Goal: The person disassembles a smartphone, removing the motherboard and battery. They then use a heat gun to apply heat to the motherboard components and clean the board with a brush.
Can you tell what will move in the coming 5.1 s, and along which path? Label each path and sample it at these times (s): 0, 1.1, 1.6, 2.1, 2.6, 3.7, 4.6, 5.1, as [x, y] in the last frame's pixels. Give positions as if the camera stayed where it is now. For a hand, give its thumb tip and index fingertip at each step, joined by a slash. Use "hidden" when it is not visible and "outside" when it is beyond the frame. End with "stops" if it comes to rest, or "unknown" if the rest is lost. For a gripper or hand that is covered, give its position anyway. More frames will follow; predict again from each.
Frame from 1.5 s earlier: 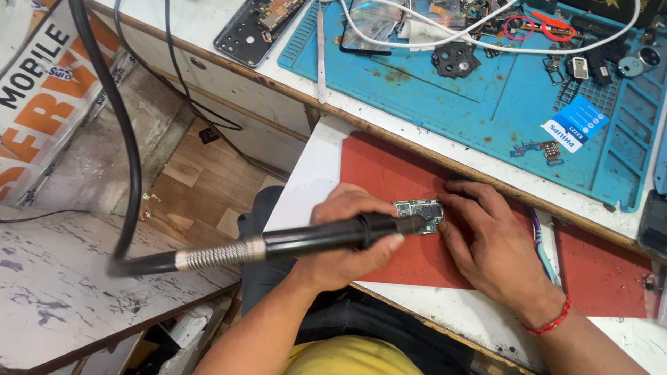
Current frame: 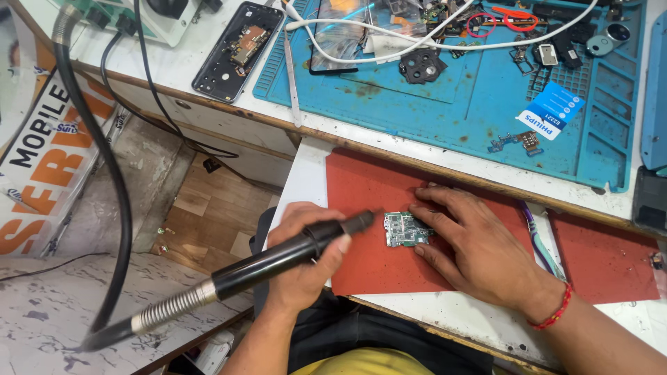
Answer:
black heat gun with hose: [273, 262] [282, 276] [278, 278] [270, 273] [266, 274] [281, 280] [309, 290] [110, 1]
left hand: [354, 249]/[345, 223] [361, 257]/[352, 231] [363, 255]/[353, 235] [361, 252]/[349, 226] [361, 247]/[346, 221] [366, 256]/[352, 229] [334, 293]/[332, 241] [102, 72]/[123, 53]
right hand: [420, 251]/[412, 206] [437, 235]/[422, 204] [435, 234]/[428, 201] [437, 234]/[432, 202] [435, 237]/[428, 204] [430, 239]/[425, 208] [428, 271]/[410, 231] [452, 208]/[468, 170]

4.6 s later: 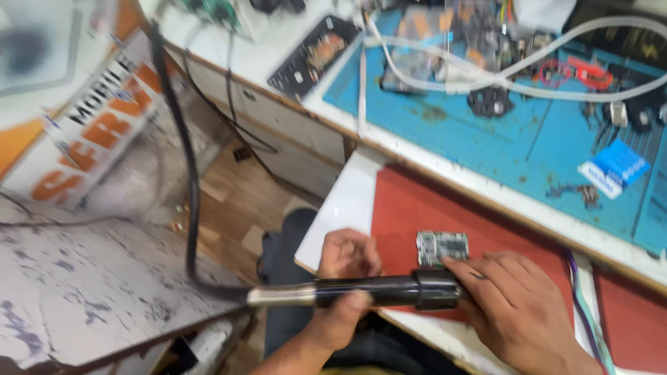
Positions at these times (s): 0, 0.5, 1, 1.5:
black heat gun with hose: [370, 291] outside outside outside
left hand: [376, 302]/[376, 252] [203, 54]/[223, 41] [232, 18]/[265, 30] [354, 127]/[356, 135]
right hand: [460, 301]/[451, 258] [487, 245]/[513, 211] [499, 220]/[483, 200] [542, 252]/[549, 242]

